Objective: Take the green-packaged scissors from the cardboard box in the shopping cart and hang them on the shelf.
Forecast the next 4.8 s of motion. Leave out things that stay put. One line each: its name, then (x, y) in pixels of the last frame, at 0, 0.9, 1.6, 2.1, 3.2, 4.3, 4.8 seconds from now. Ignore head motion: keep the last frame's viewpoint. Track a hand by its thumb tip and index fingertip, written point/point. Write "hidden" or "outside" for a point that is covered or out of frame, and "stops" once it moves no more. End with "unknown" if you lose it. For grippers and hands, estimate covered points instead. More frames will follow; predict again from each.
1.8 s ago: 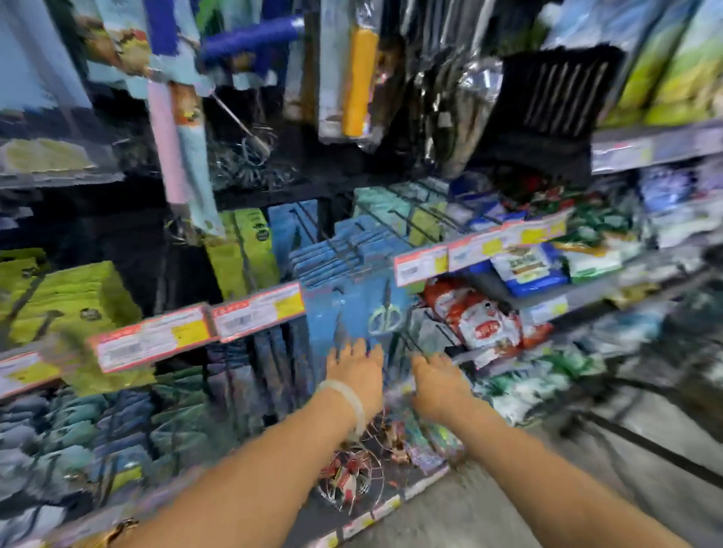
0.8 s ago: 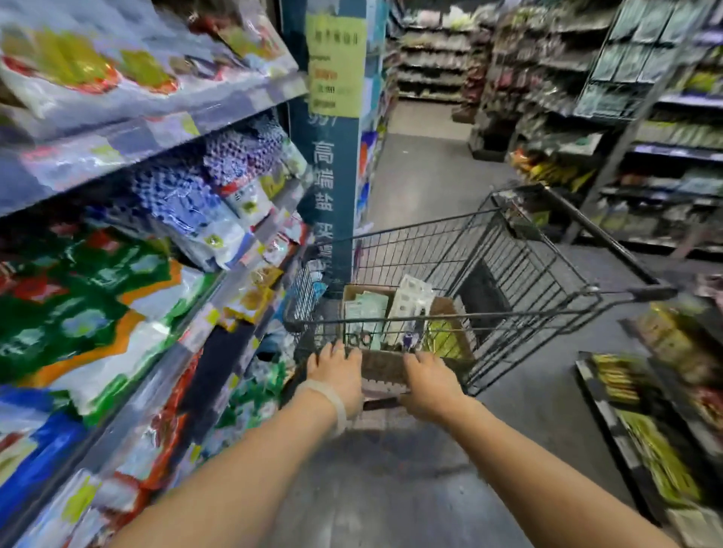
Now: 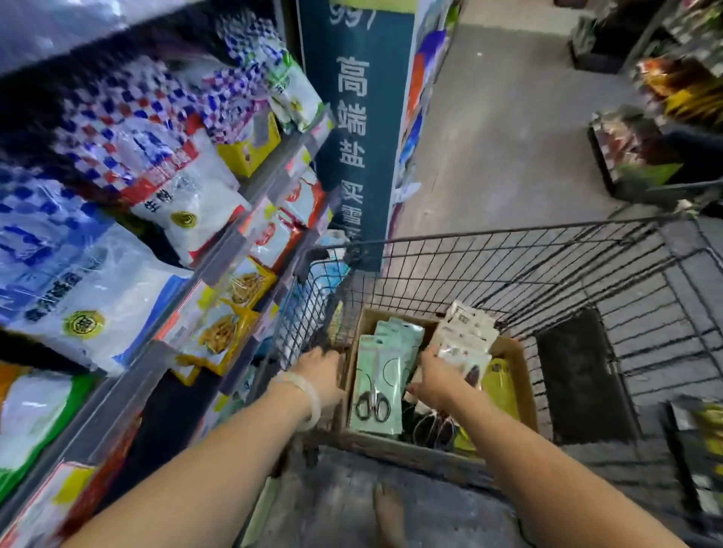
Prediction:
green-packaged scissors: (376, 386) (374, 380) (383, 361) (337, 374) (154, 500) hidden hidden
green-packaged scissors: hidden hidden (412, 331) (380, 376) (237, 434) hidden hidden
left hand: (346, 387)/(333, 351) (366, 373)/(352, 364) (370, 368)/(360, 368) (322, 380)/(314, 382) (164, 531)/(147, 518) unknown
right hand: (406, 386)/(418, 357) (380, 378)/(393, 375) (397, 349)/(398, 360) (383, 375)/(394, 380) (251, 445)/(240, 434) unknown

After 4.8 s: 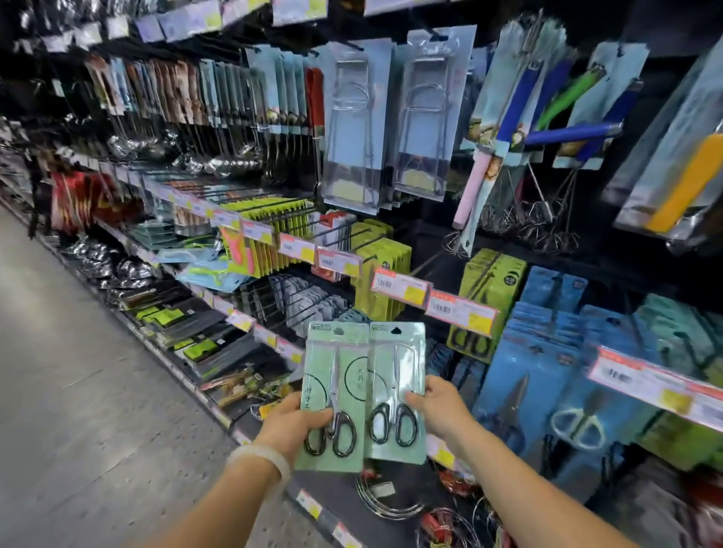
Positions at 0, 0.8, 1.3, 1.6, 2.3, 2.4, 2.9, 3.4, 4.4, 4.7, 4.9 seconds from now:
green-packaged scissors: (334, 395) (344, 353) (385, 358) (398, 344) (424, 323) stops
green-packaged scissors: (396, 392) (416, 338) (437, 276) stops
left hand: (333, 414)/(330, 397) (336, 359)/(336, 350) (365, 353)/(362, 356) (380, 330)/(379, 332) (391, 354)/(382, 339) (412, 376)/(408, 363) outside unknown
right hand: (402, 392)/(404, 388) (406, 332)/(431, 341) (386, 366)/(396, 373) (400, 343)/(400, 342) (420, 357)/(443, 366) (431, 373)/(455, 379) outside unknown

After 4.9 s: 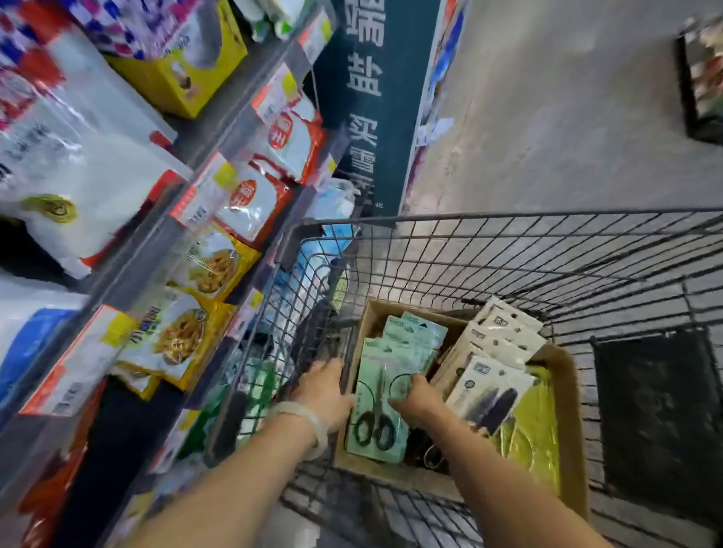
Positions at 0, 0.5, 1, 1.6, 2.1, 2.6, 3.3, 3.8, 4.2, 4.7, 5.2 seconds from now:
green-packaged scissors: (382, 400) (384, 395) (356, 345) (335, 354) (319, 329) outside hidden hidden hidden hidden hidden
green-packaged scissors: hidden hidden (385, 408) (384, 397) (384, 322) outside hidden hidden hidden hidden hidden
left hand: (354, 392)/(337, 357) (365, 387)/(352, 365) (353, 364)/(330, 348) (331, 376)/(314, 368) (322, 352)/(295, 339) outside unknown
right hand: (389, 396)/(410, 377) (402, 384)/(408, 388) (407, 352)/(408, 360) (393, 402)/(402, 397) (389, 323)/(384, 321) outside unknown

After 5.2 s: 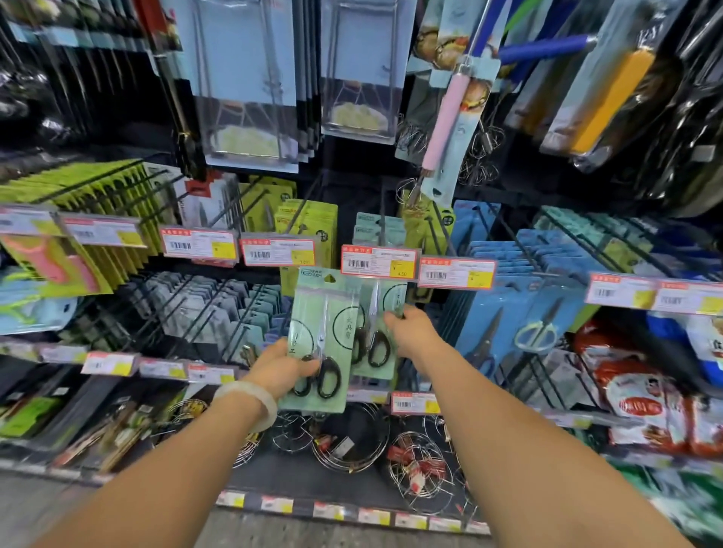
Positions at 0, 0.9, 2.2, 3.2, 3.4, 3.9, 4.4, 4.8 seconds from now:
green-packaged scissors: (322, 339) (365, 325) (384, 287) stops
green-packaged scissors: (377, 324) (378, 240) hidden hidden hidden hidden hidden hidden
left hand: (324, 359)/(307, 339) (358, 330)/(351, 322) (658, 436)/(652, 397) outside outside outside outside outside
right hand: (384, 308)/(388, 308) (384, 322)/(387, 321) (700, 470)/(711, 452) outside outside outside outside outside

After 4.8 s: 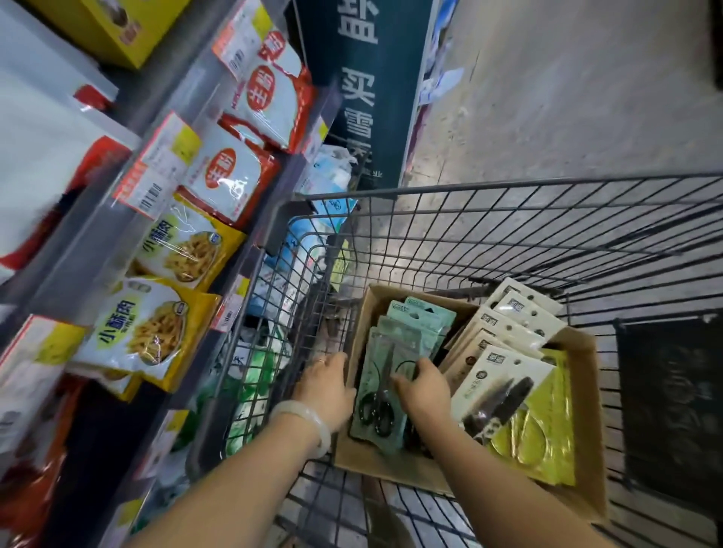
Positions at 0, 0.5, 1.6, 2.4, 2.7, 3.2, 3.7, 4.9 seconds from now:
green-packaged scissors: (385, 384) (362, 332) (294, 350) hidden hidden hidden hidden hidden
green-packaged scissors: hidden (393, 400) (367, 330) hidden hidden hidden hidden hidden
left hand: (353, 385)/(345, 355) (360, 351)/(330, 331) (294, 370)/(254, 348) unknown
right hand: (394, 369)/(407, 360) (401, 328)/(411, 334) (379, 335)/(366, 328) unknown

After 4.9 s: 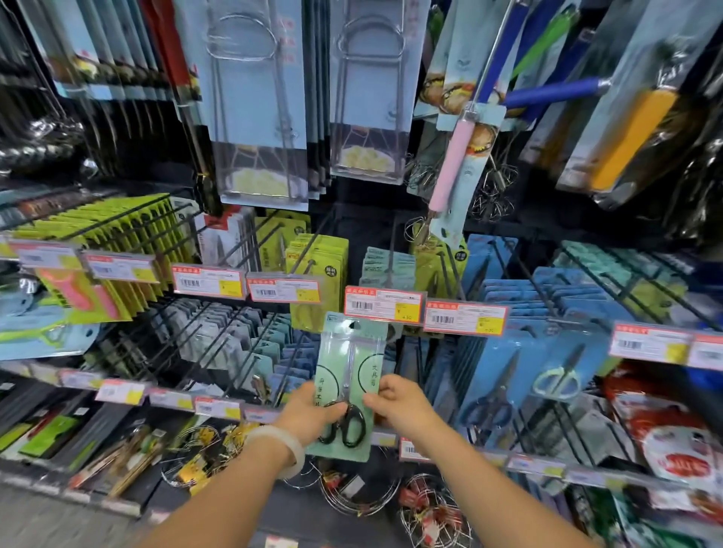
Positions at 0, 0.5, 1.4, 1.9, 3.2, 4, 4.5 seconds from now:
green-packaged scissors: (348, 386) (382, 363) (381, 332) hidden hidden hidden hidden
left hand: (345, 403)/(340, 393) (362, 360)/(364, 365) (467, 421)/(460, 387) outside outside outside outside
right hand: (361, 394)/(370, 397) (398, 363)/(397, 363) (528, 442)/(528, 413) outside outside outside outside

